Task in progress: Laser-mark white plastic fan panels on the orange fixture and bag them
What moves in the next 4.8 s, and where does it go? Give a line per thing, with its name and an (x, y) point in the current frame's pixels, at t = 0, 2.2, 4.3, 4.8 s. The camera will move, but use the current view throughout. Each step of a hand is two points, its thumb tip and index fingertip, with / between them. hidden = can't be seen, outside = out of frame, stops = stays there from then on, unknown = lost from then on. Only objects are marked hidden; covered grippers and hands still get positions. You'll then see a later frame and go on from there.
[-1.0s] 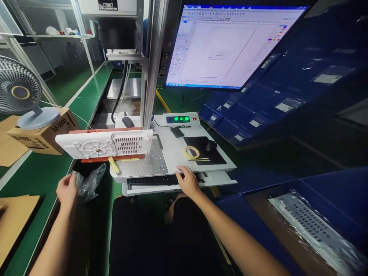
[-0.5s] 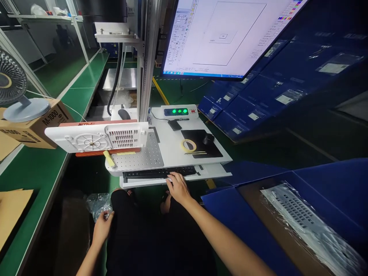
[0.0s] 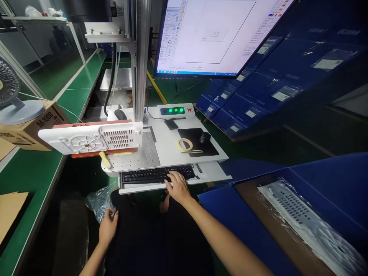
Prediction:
clear plastic bag: (101, 203) (106, 219) (119, 226) (122, 230)
right hand: (166, 180)/(166, 176) (139, 228)/(146, 228) outside/(129, 275) unknown

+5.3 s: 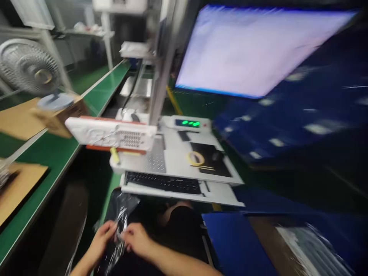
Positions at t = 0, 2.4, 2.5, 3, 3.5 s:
white plastic fan panel: (112, 135) (115, 137) (112, 135) (111, 134) (94, 146)
clear plastic bag: (119, 230) (89, 172) (89, 170) (90, 169) (83, 172)

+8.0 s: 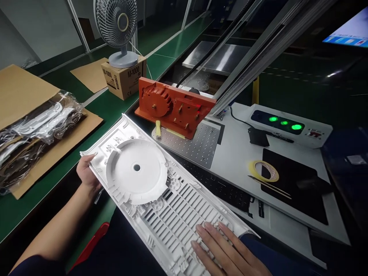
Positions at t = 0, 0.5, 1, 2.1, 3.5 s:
white plastic fan panel: (162, 203) (157, 194) (153, 186) stops
left hand: (95, 153)/(102, 142) (102, 157)/(108, 138) (97, 157)/(100, 135) (102, 159)/(103, 134) (103, 159)/(105, 137)
right hand: (210, 265)/(192, 245) (200, 259)/(184, 240) (159, 212)/(158, 209) (159, 211)/(156, 222) (164, 213)/(156, 214)

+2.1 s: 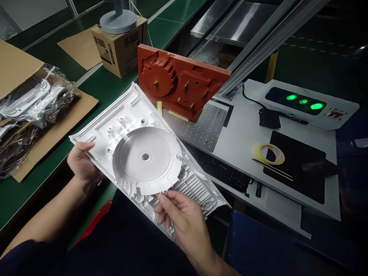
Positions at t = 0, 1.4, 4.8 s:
white plastic fan panel: (154, 170) (154, 169) outside
left hand: (95, 142)/(95, 115) (96, 142)/(98, 119) outside/(212, 264)
right hand: (159, 194)/(155, 203) (164, 195)/(156, 196) outside

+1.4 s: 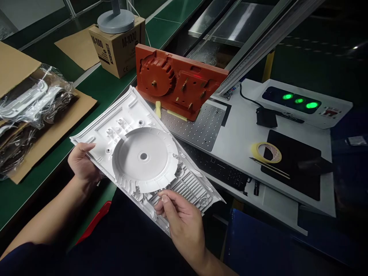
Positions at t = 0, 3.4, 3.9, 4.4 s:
white plastic fan panel: (152, 169) outside outside outside
clear plastic bag: hidden (195, 269) (192, 261) (189, 257)
left hand: (95, 142)/(97, 119) outside/(211, 263) (218, 270)/(206, 260) (213, 261)/(200, 253)
right hand: (163, 195)/(155, 196) outside unknown

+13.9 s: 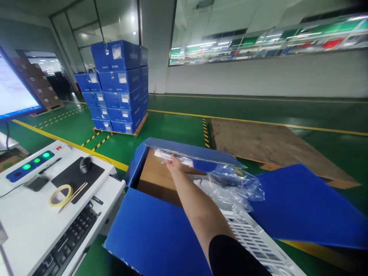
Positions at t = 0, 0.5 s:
white fan panel in clear wrap: (174, 159) (157, 159)
right hand: (172, 150)/(170, 151) (155, 162)/(153, 160)

